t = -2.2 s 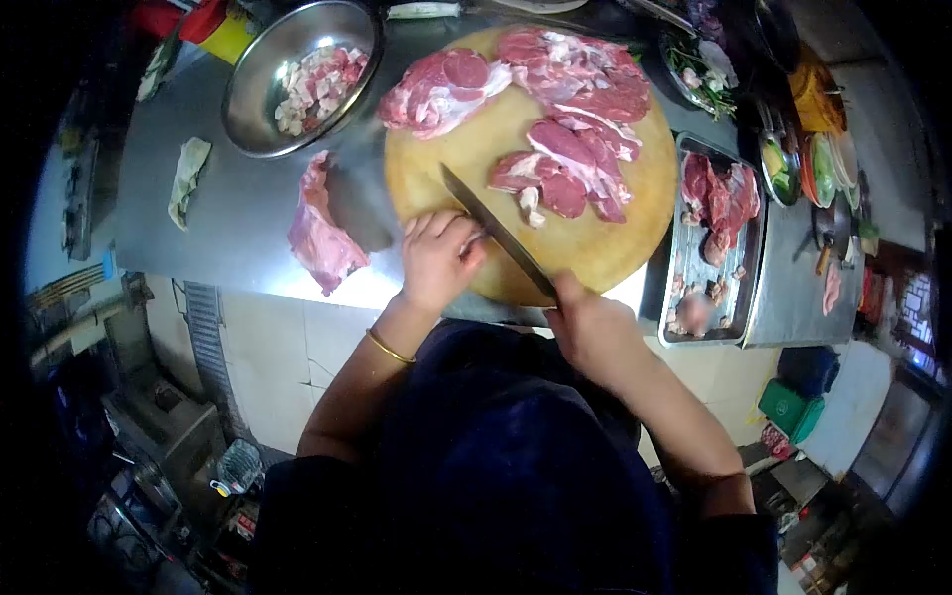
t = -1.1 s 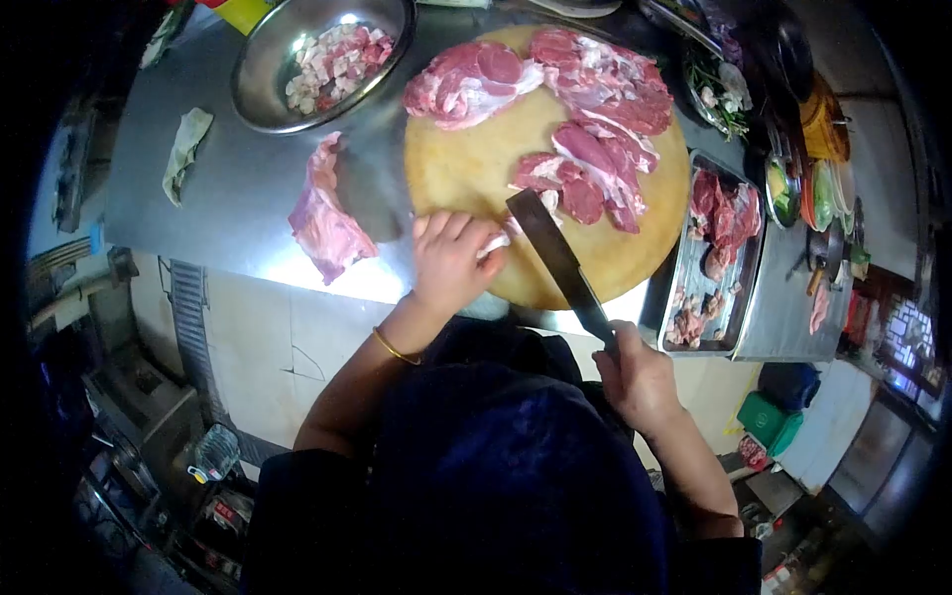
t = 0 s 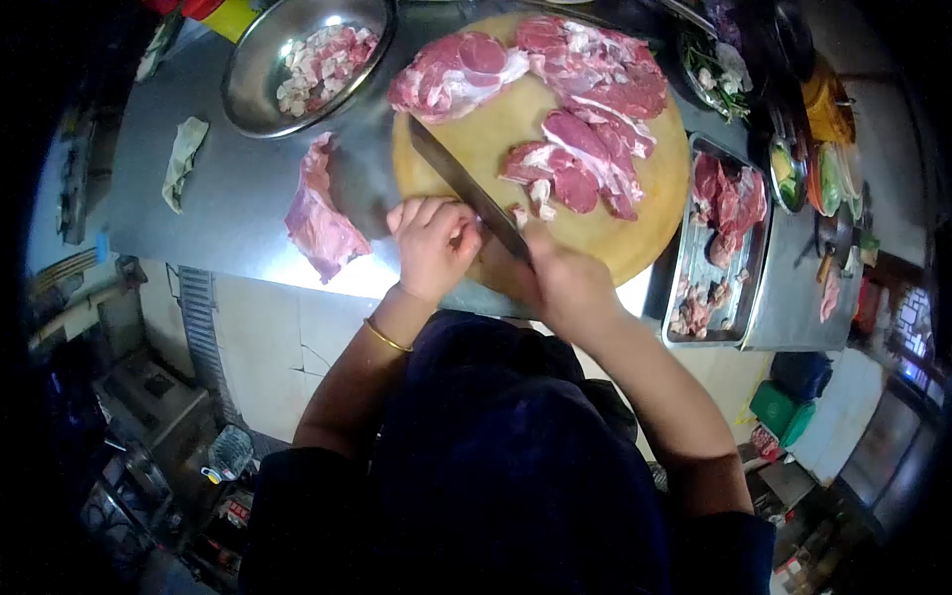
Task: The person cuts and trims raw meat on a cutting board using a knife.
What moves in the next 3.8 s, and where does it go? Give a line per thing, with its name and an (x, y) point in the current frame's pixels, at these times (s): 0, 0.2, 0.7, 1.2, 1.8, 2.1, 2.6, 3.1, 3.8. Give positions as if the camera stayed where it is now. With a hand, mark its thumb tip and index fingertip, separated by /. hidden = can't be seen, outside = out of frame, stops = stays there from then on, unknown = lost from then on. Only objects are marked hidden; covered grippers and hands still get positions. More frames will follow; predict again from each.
dark steel cleaver: (476, 193) (498, 215) (511, 266) (504, 240) (555, 281) (488, 246) (656, 273) (652, 274) (649, 257)
small fatty meat strip: (473, 228) (469, 229) (456, 241) (458, 228) hidden hidden hidden hidden hidden
handful of fatty meat cubes: (537, 201) (537, 201) (537, 201) (537, 201) (541, 202) (442, 172) (314, 80) hidden hidden
red meat slice: (550, 174) (550, 174) (550, 174) (550, 174) (550, 174) (550, 174) (557, 174) (564, 173) (480, 165)
left hand: (469, 230)/(466, 223) (468, 226)/(467, 219) (458, 237)/(458, 228) (453, 227)/(453, 215) (547, 218)/(541, 183) (427, 127)/(434, 130) (319, 102)/(299, 59) (559, 190)/(588, 166) (533, 204)/(535, 176)
right hand: (522, 272)/(530, 238) (542, 294)/(553, 263) (559, 353)/(576, 330) (544, 316)/(560, 290) (556, 345)/(557, 331) (502, 351)/(523, 320) (623, 340)/(636, 332) (619, 340)/(635, 336) (643, 329)/(653, 318)

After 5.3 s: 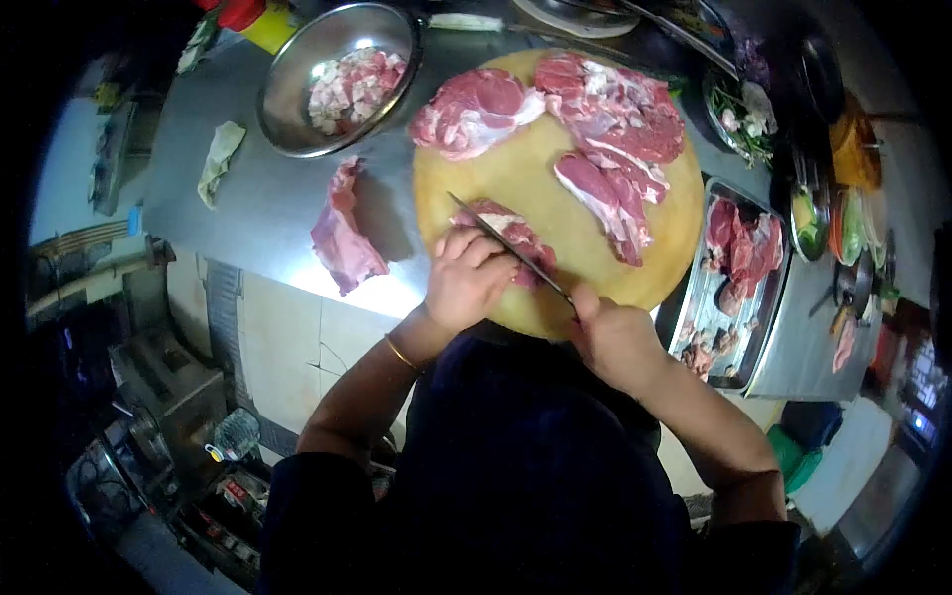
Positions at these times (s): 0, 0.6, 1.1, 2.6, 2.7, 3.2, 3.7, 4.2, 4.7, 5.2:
dark steel cleaver: (516, 253) (619, 248) (608, 274) (544, 219) (593, 271) (528, 242) (566, 287) (540, 257) (496, 250) (566, 281)
red meat slice: (507, 239) (499, 252) (515, 221) hidden hidden hidden hidden hidden hidden (491, 255)
left hand: (508, 274)/(511, 264) (506, 274)/(506, 257) (525, 246)/(525, 221) (528, 275)/(532, 245) (527, 273)/(531, 243) (526, 284)/(529, 250) (516, 294)/(523, 252) (494, 287)/(498, 259) (490, 288)/(492, 280) (500, 269)/(489, 250)
right hand: (574, 322)/(584, 302) (633, 323)/(650, 309) (621, 373)/(640, 354) (584, 298)/(585, 266) (623, 335)/(633, 307) (556, 325)/(559, 293) (599, 366)/(616, 339) (577, 342)/(585, 312) (527, 325)/(537, 287) (594, 369)/(609, 340)

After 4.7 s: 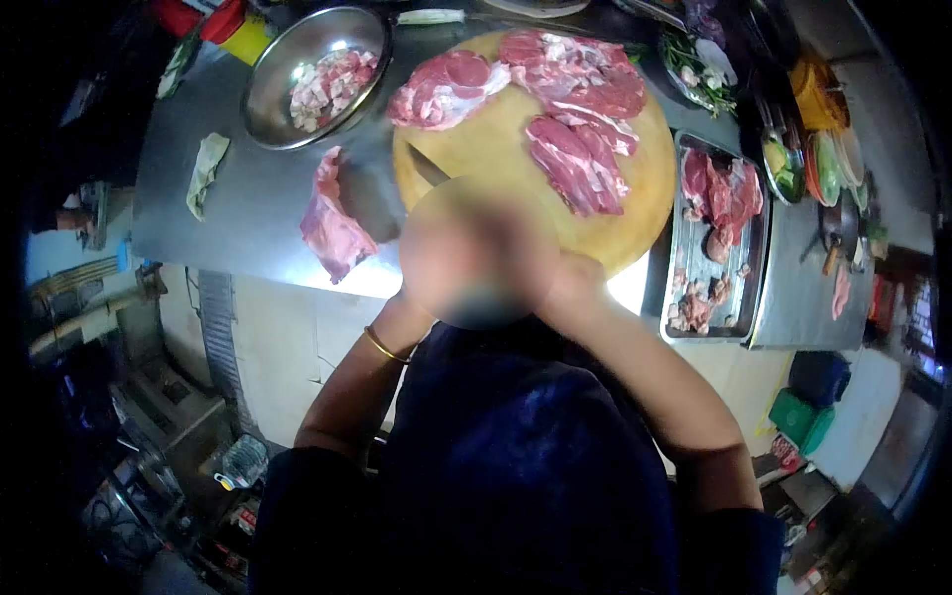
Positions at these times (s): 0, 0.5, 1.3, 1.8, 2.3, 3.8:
dark steel cleaver: (479, 211) (550, 230) (521, 235) (495, 253) (537, 265) (502, 198)
left hand: (478, 248)/(479, 239) (485, 228)/(473, 210) (469, 244)/(466, 224) (462, 243)/(458, 238) (466, 205)/(465, 195) (306, 176)/(263, 146)
right hand: (518, 276)/(523, 237) (590, 312)/(601, 279) (569, 305)/(578, 274) (545, 335)/(557, 306) (568, 347)/(584, 327) (527, 362)/(530, 344)

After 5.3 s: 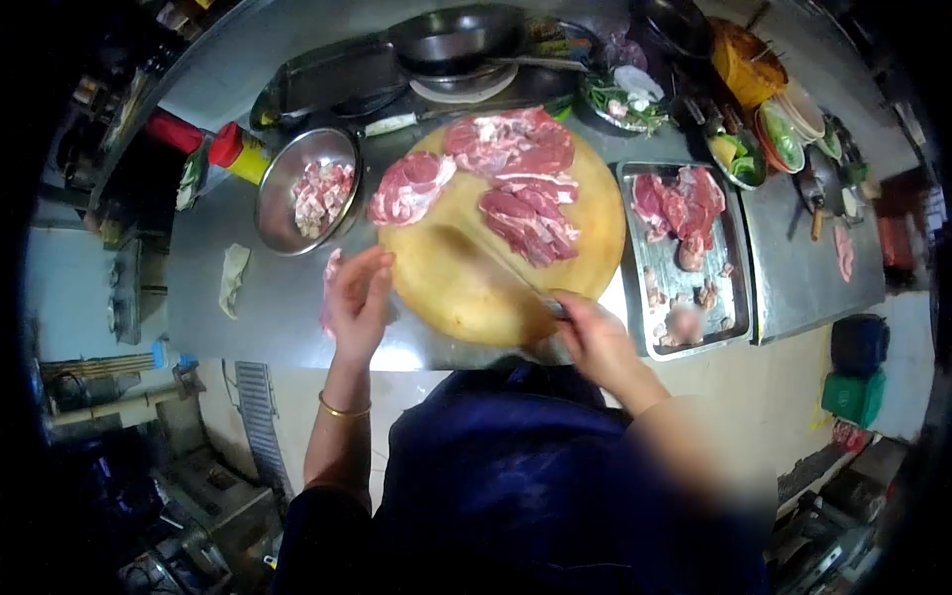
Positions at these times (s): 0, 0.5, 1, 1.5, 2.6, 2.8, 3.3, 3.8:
dark steel cleaver: (498, 271) (625, 272) (640, 261) (621, 253) (467, 275) (426, 274) (544, 232) (532, 284)
marbled meat slice: (516, 239) (520, 253) (440, 255) (454, 286) (444, 284) (439, 282) (452, 282) (454, 279)
left hand: (386, 273)/(383, 252) (507, 262)/(519, 247) (412, 249)/(420, 241) (482, 330)/(473, 294) (462, 300)/(461, 290) (461, 305)/(459, 294) (461, 308)/(458, 288) (470, 296)/(477, 283)
right hand: (562, 326)/(557, 293) (644, 337)/(654, 315) (659, 320)/(666, 300) (648, 321)/(651, 307) (523, 304)/(524, 279) (475, 303)/(480, 279) (570, 293)/(583, 282) (587, 326)/(593, 305)

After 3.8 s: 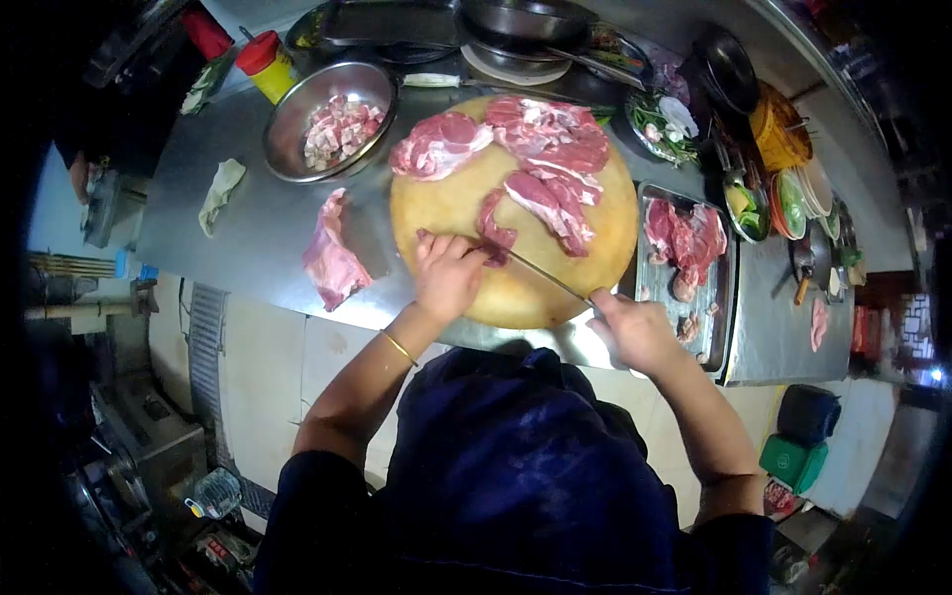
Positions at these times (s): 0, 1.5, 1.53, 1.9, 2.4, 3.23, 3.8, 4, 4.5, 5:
dark steel cleaver: (541, 272) (521, 251) (523, 251) (486, 258) (427, 199) (457, 249) (515, 267) (508, 272) (467, 239) (481, 289)
marbled meat slice: (467, 247) (444, 240) (440, 245) (435, 248) (437, 252) (434, 260) (465, 247) (458, 251) (451, 262) (434, 275)
left hand: (476, 269)/(486, 258) (440, 271)/(426, 244) (435, 272)/(421, 248) (447, 252)/(441, 237) (445, 254)/(444, 244) (439, 257)/(437, 249) (472, 252)/(466, 236) (459, 262)/(451, 243) (453, 263)/(448, 251) (439, 270)/(435, 262)
right hand: (591, 325)/(601, 306) (555, 314)/(564, 294) (556, 314)/(565, 293) (534, 331)/(537, 299) (465, 253)/(469, 229) (497, 313)/(504, 288) (550, 338)/(562, 316) (545, 348)/(556, 324) (501, 306)/(511, 285) (522, 357)/(532, 337)

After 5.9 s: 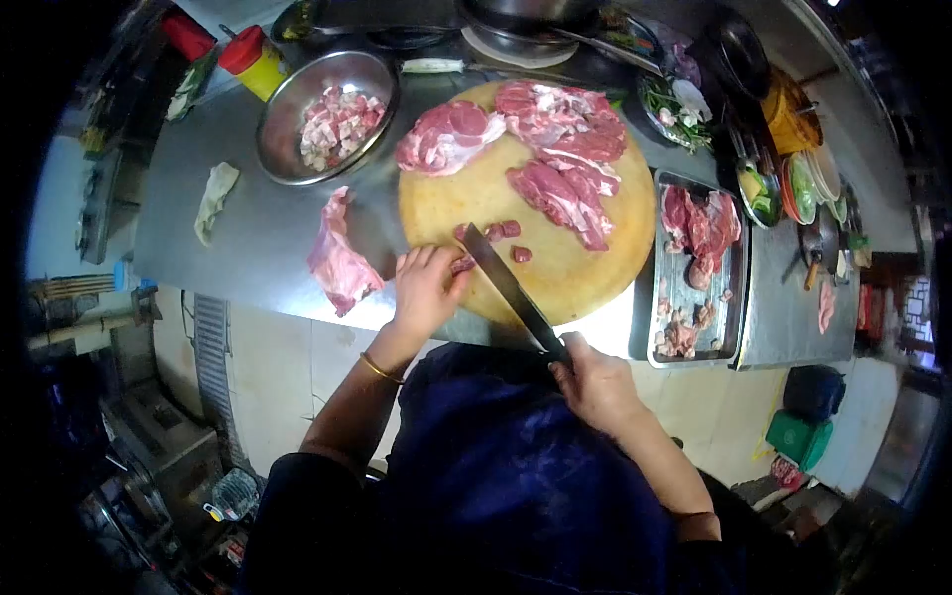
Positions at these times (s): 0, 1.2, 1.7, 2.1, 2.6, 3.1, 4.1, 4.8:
dark steel cleaver: (513, 293) (508, 284) (617, 284) (616, 302) (627, 284) (553, 271) (537, 273) (540, 274)
thin red meat strip: hidden hidden hidden (533, 193) (493, 252) (491, 251) (471, 257) (476, 255)
left hand: (464, 272)/(460, 258) (515, 232)/(508, 214) (289, 93)/(283, 78) (532, 197)/(537, 181) (466, 283)/(457, 259) (500, 245)/(495, 239) (488, 258)/(485, 251) (478, 269)/(468, 249)
right hand: (558, 368)/(568, 340) (505, 345)/(512, 337) (588, 361)/(605, 349) (595, 369)/(614, 357) (620, 357)/(633, 344) (592, 336)/(600, 310) (587, 329)/(594, 305) (594, 341)/(599, 313)

